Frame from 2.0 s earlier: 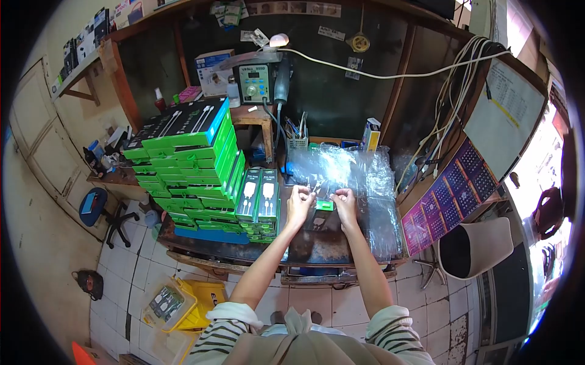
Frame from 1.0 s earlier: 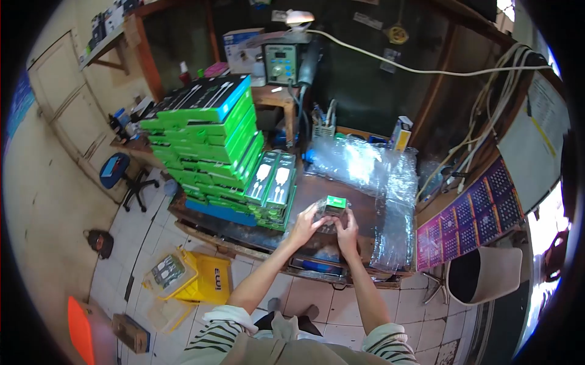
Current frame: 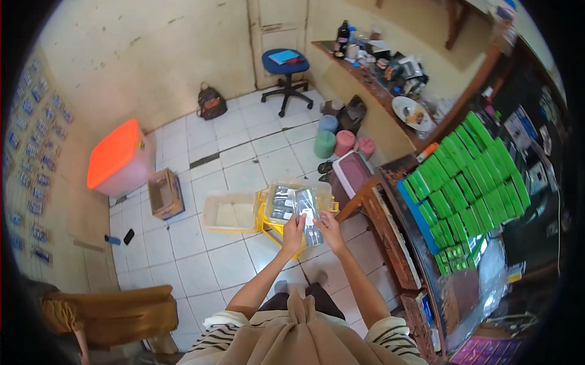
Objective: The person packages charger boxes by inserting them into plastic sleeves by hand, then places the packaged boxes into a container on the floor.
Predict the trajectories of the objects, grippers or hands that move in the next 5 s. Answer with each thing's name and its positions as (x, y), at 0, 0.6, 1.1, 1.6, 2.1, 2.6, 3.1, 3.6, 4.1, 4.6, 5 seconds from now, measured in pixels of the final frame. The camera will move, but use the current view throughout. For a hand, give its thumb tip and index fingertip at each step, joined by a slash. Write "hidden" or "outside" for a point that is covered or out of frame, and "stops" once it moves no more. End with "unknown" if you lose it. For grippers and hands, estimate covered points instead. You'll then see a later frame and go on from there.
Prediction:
green and black charger box: (309, 217) (293, 211) (285, 214) (294, 210) (296, 216) (298, 218) (298, 215) stops
clear plastic sleeve: (308, 215) (292, 211) (285, 214) (294, 210) (296, 216) (298, 218) (298, 215) stops
left hand: (304, 216)/(300, 219) (283, 204)/(284, 203) (275, 214)/(278, 218) (283, 209)/(285, 200) (283, 211)/(279, 204) (284, 213)/(278, 204) (285, 214)/(286, 200) (288, 207)/(285, 203) (276, 278)/(274, 275) (353, 292)/(354, 290) (470, 278)/(477, 266)
right hand: (313, 221)/(318, 211) (294, 210)/(293, 203) (292, 212)/(288, 205) (304, 216)/(303, 207) (306, 217)/(313, 207) (305, 217)/(310, 208) (306, 214)/(307, 205) (329, 208)/(326, 206) (347, 329)/(345, 328) (359, 337)/(359, 334) (472, 287)/(471, 282)

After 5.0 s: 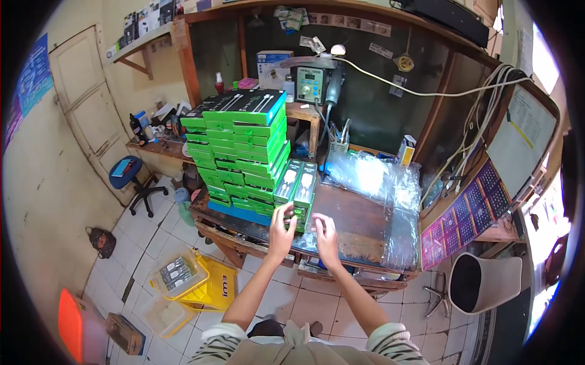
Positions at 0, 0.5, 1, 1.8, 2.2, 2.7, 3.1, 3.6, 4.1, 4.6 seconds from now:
green and black charger box: (306, 183) (327, 182) (358, 223) (360, 224) (360, 224) (360, 224) (360, 224) (360, 224) (360, 225) (397, 200)
clear plastic sleeve: hidden hidden hidden (405, 226) (396, 222) (361, 211) (348, 230) (340, 230) (343, 224) (351, 216)
left hand: (296, 218)/(291, 204) (326, 207)/(323, 195) (352, 240)/(350, 228) (397, 245)/(402, 235) (395, 217)/(387, 202) (348, 204)/(334, 188) (338, 216)/(319, 204) (349, 227)/(339, 217) (343, 214)/(339, 214) (345, 203)/(348, 199)
right hand: (317, 220)/(314, 217) (336, 204)/(339, 198) (359, 241)/(362, 238) (401, 246)/(402, 247) (402, 228)/(404, 226) (377, 234)/(380, 235) (366, 231)/(365, 233) (356, 222)/(356, 224) (350, 231)/(369, 223) (391, 205)/(391, 202)

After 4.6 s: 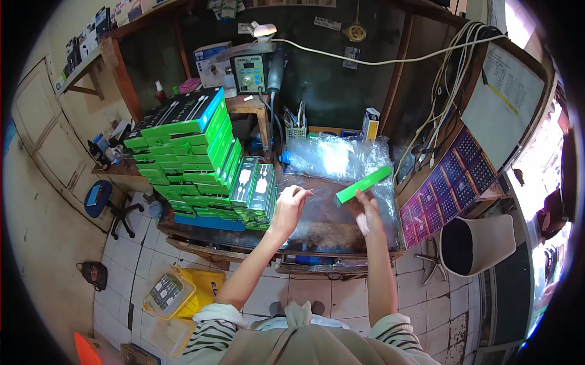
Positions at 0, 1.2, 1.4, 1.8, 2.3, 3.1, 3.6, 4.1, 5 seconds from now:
green and black charger box: (364, 185) (331, 184) (331, 180) (323, 181) (303, 198) (295, 216) stops
clear plastic sleeve: (315, 210) (305, 212) (304, 212) (309, 209) (308, 207) (302, 213) (312, 179) (305, 186) (305, 204)
left hand: (306, 198)/(308, 193) (298, 193)/(298, 183) (307, 206)/(294, 173) (313, 204)/(311, 183) (313, 198)/(306, 176) (293, 189)/(296, 189) (297, 159)/(302, 162) (298, 195)/(298, 191) (292, 188)/(291, 185)
right hand: (357, 192)/(358, 187) (324, 197)/(329, 186) (322, 193)/(330, 181) (321, 193)/(335, 166) (315, 193)/(320, 179) (315, 196)/(320, 194) (323, 175)/(330, 162) (314, 188)/(315, 187) (319, 183)/(318, 189)

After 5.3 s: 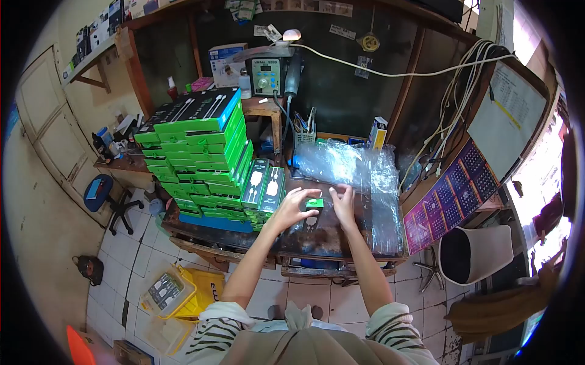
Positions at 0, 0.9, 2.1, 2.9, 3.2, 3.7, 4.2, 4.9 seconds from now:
green and black charger box: (313, 213) (284, 232) (147, 286) (166, 287) (166, 286) (163, 290) stops
clear plastic sleeve: (314, 211) (287, 229) (151, 287) (169, 288) (168, 287) (163, 290) stops
left hand: (315, 210)/(317, 190) (288, 239)/(278, 229) (146, 287)/(151, 290) (158, 290)/(157, 294) (160, 290)/(158, 294) (179, 306)/(179, 304) (211, 327)/(211, 324) (244, 225)/(239, 214)
right hand: (332, 189)/(338, 187) (290, 233)/(293, 224) (161, 283)/(161, 271) (169, 278)/(172, 274) (168, 278)/(170, 275) (189, 286)/(188, 285) (292, 329)/(290, 329) (272, 228)/(268, 223)

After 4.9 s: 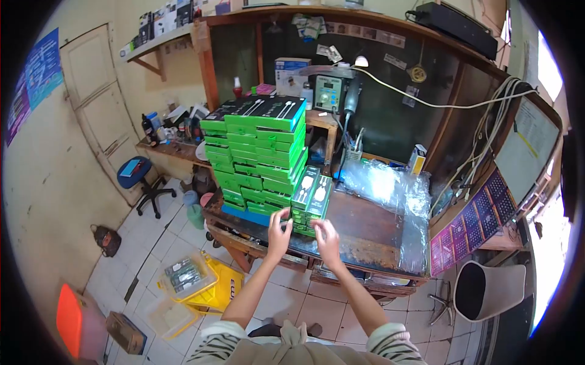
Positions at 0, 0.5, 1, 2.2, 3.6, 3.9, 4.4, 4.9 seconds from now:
green and black charger box: (305, 186) (307, 187) (324, 191) (366, 236) stops
clear plastic sleeve: hidden hidden hidden (417, 233) (365, 237) (370, 236) (381, 230) (378, 217)
left hand: (291, 221)/(288, 210) (300, 211)/(293, 199) (328, 208)/(320, 203) (407, 256)/(412, 246) (332, 236)/(334, 226) (357, 224)/(362, 217) (374, 226)/(373, 227) (372, 219)/(366, 205)
right hand: (318, 227)/(314, 222) (310, 201)/(318, 189) (333, 207)/(342, 198) (409, 258)/(415, 254) (393, 249)/(392, 244) (386, 246)/(382, 241) (395, 233)/(399, 222) (392, 208)/(393, 204)

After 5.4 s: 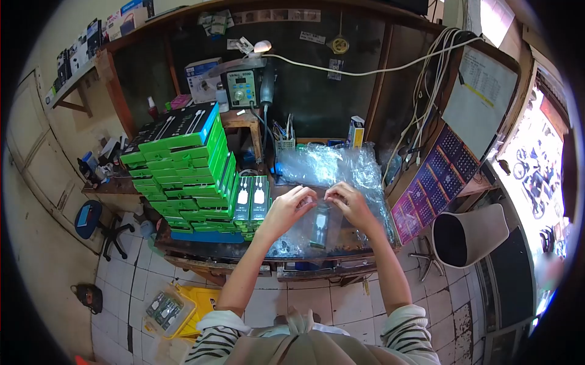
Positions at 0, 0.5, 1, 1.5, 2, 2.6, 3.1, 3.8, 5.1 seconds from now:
green and black charger box: (320, 224) (320, 224) (320, 225) (321, 225) (322, 220) (346, 178) (333, 187) (320, 199) (308, 226)
clear plastic sleeve: (318, 222) (300, 232) (295, 241) (295, 233) (292, 242) (301, 241) (298, 239) (304, 240) (313, 186)
left hand: (315, 205)/(314, 197) (307, 215)/(306, 206) (308, 225)/(303, 219) (292, 221)/(289, 216) (291, 224)/(287, 219) (309, 217)/(307, 212) (306, 214)/(303, 206) (319, 214)/(302, 189) (302, 184)/(302, 182)
right hand: (330, 200)/(330, 196) (319, 215)/(321, 211) (321, 210)/(323, 208) (324, 217)/(334, 206) (318, 220)/(321, 221) (339, 185)/(342, 178) (322, 199)/(328, 184) (323, 194)/(326, 176) (323, 189)/(325, 189)

